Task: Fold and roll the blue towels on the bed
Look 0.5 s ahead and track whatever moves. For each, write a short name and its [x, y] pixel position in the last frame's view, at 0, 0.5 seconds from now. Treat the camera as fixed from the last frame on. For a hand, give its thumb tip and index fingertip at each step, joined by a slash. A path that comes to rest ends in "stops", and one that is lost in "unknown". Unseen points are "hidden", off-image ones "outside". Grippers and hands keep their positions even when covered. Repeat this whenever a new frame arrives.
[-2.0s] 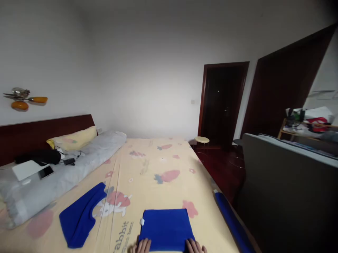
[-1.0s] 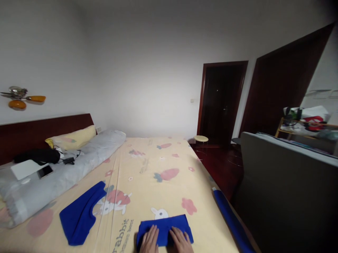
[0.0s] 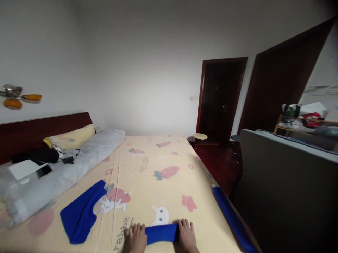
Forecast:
left hand: [142, 236]/[144, 227] [155, 248]/[158, 222]

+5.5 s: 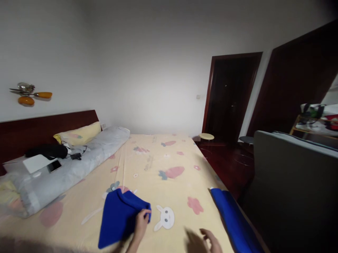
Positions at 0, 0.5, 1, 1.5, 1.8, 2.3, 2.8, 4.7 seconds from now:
blue towel: [121, 215] [148, 224] [148, 225] [151, 227] [173, 233] [169, 220] [166, 218] [163, 176]
left hand: [149, 214]/[151, 213] [177, 239]/[178, 226] [178, 231]/[175, 232] [168, 220]/[169, 221] [165, 222]/[167, 221] [143, 198]/[143, 200] [126, 197]/[129, 191] [111, 167]/[112, 166]

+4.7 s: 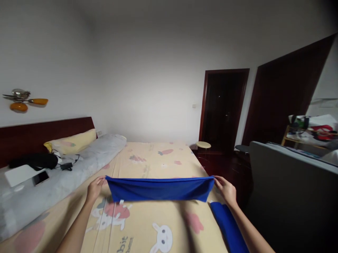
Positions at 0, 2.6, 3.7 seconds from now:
blue towel: [160, 189] hidden [160, 230]

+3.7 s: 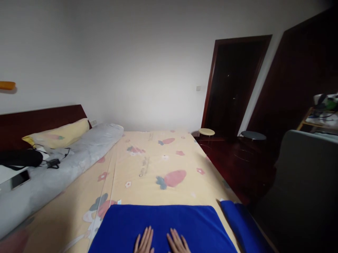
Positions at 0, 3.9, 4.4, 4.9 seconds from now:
blue towel: [163, 232] [167, 220] [165, 220] [161, 230]
left hand: [149, 248]/[153, 230] [160, 202]/[162, 202] [128, 179]/[129, 179] unknown

